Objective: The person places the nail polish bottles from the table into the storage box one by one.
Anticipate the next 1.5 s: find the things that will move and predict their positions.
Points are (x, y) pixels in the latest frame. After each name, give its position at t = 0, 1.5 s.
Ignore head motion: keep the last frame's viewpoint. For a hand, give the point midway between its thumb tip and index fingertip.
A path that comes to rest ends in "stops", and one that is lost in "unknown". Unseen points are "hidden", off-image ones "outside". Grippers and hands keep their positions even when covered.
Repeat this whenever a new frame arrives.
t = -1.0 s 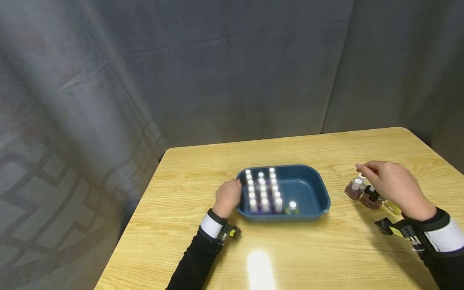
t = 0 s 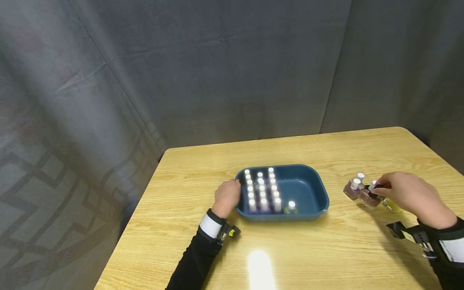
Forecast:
brown nail polish bottle with black cap: (370, 197) (289, 200)
right hand: (383, 194) (292, 200)

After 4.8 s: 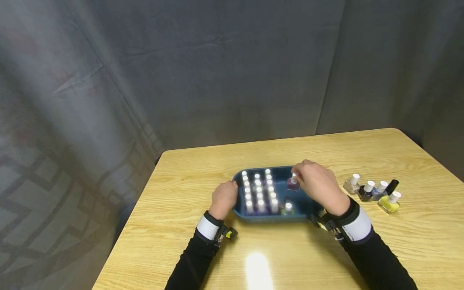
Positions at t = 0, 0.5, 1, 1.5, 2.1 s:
mauve nail polish bottle with white cap: (293, 183) (285, 193) stops
right hand: (300, 176) (289, 189) (288, 193) stops

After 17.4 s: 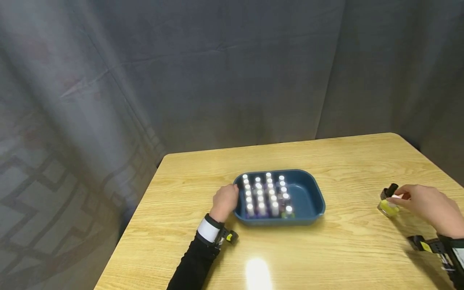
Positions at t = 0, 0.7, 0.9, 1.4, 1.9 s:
yellow nail polish bottle with white cap: (389, 207) (352, 192) (321, 194) (304, 208) (299, 213)
right hand: (401, 200) (362, 187) (332, 188) (308, 206) (305, 213)

